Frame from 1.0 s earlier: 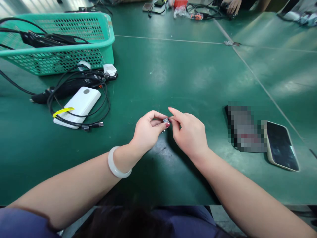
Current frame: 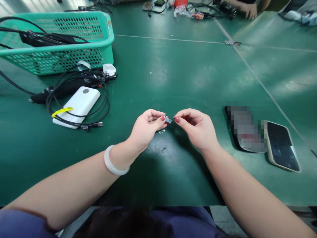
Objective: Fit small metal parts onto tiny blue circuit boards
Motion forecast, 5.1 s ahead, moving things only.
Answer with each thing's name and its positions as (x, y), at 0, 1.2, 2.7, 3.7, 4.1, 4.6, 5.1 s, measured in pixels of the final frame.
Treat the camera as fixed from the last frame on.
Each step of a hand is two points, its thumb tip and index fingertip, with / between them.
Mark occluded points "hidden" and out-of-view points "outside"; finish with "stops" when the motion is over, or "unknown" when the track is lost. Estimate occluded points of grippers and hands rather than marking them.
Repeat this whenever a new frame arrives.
tiny blue circuit board: (167, 119) (162, 115) (167, 119) (168, 118) (129, 127) hidden hidden
slotted silver metal clip: (162, 131) (161, 132) (171, 119) (170, 118) hidden hidden hidden
left hand: (168, 116)/(164, 116) (162, 113)/(159, 112) (170, 122)/(169, 111) (169, 121)/(169, 111) (126, 129)/(129, 120) unknown
right hand: (175, 119)/(174, 119) (167, 129)/(159, 133) (177, 118)/(175, 122) (184, 112)/(179, 115) (184, 113)/(179, 114) (175, 118)/(170, 118) (173, 119)/(169, 119)

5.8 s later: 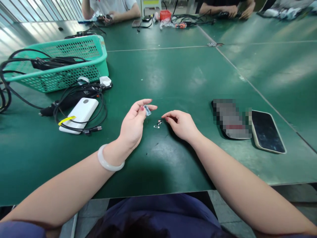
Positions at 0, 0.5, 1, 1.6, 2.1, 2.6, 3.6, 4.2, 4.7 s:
tiny blue circuit board: (147, 110) (150, 121) (155, 122) (157, 123) (156, 123) (150, 118) (152, 120) (154, 122) (155, 123)
left hand: (146, 106)/(151, 102) (152, 122)/(154, 115) (159, 124)/(158, 115) (161, 128)/(161, 115) (161, 128)/(160, 116) (156, 122)/(153, 112) (154, 120)/(150, 116) (158, 123)/(153, 118) (160, 124)/(154, 120)
right hand: (167, 118)/(162, 119) (164, 121)/(161, 123) (161, 119)/(160, 122) (161, 119)/(160, 124) (159, 119)/(161, 125) (166, 116)/(165, 116) (165, 119)/(163, 123) (167, 119)/(165, 123) (161, 121)/(158, 123)

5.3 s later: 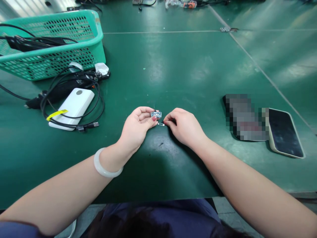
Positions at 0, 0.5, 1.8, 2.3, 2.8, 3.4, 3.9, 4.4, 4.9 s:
tiny blue circuit board: (156, 114) (160, 119) (157, 115) (156, 116) (156, 115) (157, 117) (159, 120) (159, 118) (98, 134)
left hand: (160, 117)/(153, 112) (165, 123)/(157, 118) (161, 118)/(153, 115) (163, 119)/(154, 117) (161, 118)/(152, 114) (162, 120)/(153, 116) (164, 124)/(156, 119) (163, 122)/(156, 117) (101, 134)/(95, 131)
right hand: (167, 121)/(165, 125) (169, 116)/(167, 118) (166, 115)/(163, 117) (165, 115)/(158, 117) (162, 124)/(162, 127) (172, 119)/(169, 124) (166, 115)/(163, 119) (171, 111)/(166, 113) (171, 112)/(168, 112)

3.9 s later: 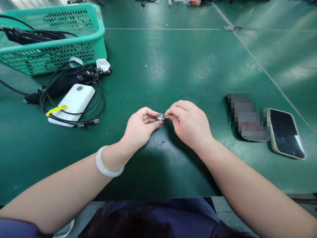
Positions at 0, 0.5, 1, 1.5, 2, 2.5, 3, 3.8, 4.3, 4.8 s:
tiny blue circuit board: (160, 118) (161, 116) (98, 131) hidden hidden hidden hidden hidden hidden hidden
tiny blue circuit board: hidden hidden hidden hidden (74, 149) (69, 151) (73, 148) (150, 111) (153, 110) (159, 113)
left hand: (166, 122)/(158, 117) (165, 120)/(157, 115) (101, 131)/(96, 128) (73, 157)/(77, 147) (80, 150)/(80, 145) (78, 152)/(76, 144) (80, 150)/(74, 145) (149, 108)/(153, 106) (156, 112)/(157, 103) (165, 116)/(162, 104)
right hand: (168, 113)/(165, 118) (173, 109)/(168, 112) (173, 110)/(170, 110) (173, 111)/(169, 111) (172, 111)/(168, 112) (171, 112)/(167, 113) (171, 112)/(166, 114) (163, 119)/(160, 112) (164, 111)/(160, 111) (161, 109)/(162, 112)

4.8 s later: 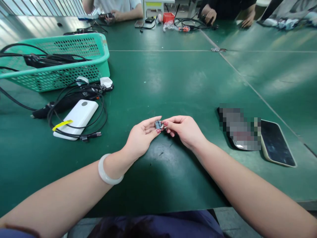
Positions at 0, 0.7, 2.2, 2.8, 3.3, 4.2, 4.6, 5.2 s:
tiny blue circuit board: (158, 125) (158, 126) (158, 125) (158, 126) (153, 120) (161, 127) (163, 131) (166, 136)
left hand: (164, 129)/(161, 117) (165, 132)/(163, 119) (163, 128)/(160, 120) (165, 131)/(158, 123) (152, 119)/(152, 113) (166, 125)/(164, 123) (167, 128)/(167, 127) (171, 136)/(167, 132)
right hand: (161, 122)/(162, 125) (159, 125)/(161, 127) (166, 123)/(165, 126) (163, 124)/(163, 127) (162, 129)/(159, 131) (170, 121)/(166, 127) (166, 126)/(165, 133) (165, 127)/(159, 133)

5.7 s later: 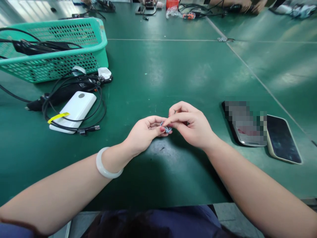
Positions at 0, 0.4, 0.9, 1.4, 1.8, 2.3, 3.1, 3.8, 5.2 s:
tiny blue circuit board: (166, 128) (163, 126) (163, 125) (156, 118) (157, 118) (159, 120) (158, 119) (158, 120) (160, 122)
left hand: (173, 127)/(169, 124) (172, 128)/(168, 122) (170, 128)/(166, 121) (161, 119)/(155, 113) (162, 120)/(155, 113) (164, 122)/(157, 116) (163, 121)/(157, 115) (164, 120)/(158, 116) (166, 126)/(160, 118)
right hand: (169, 122)/(163, 128) (166, 124)/(164, 128) (168, 124)/(162, 127) (167, 125)/(166, 124) (167, 128)/(167, 127) (168, 119)/(163, 122) (167, 123)/(166, 122) (172, 118)/(169, 121) (169, 118)/(163, 122)

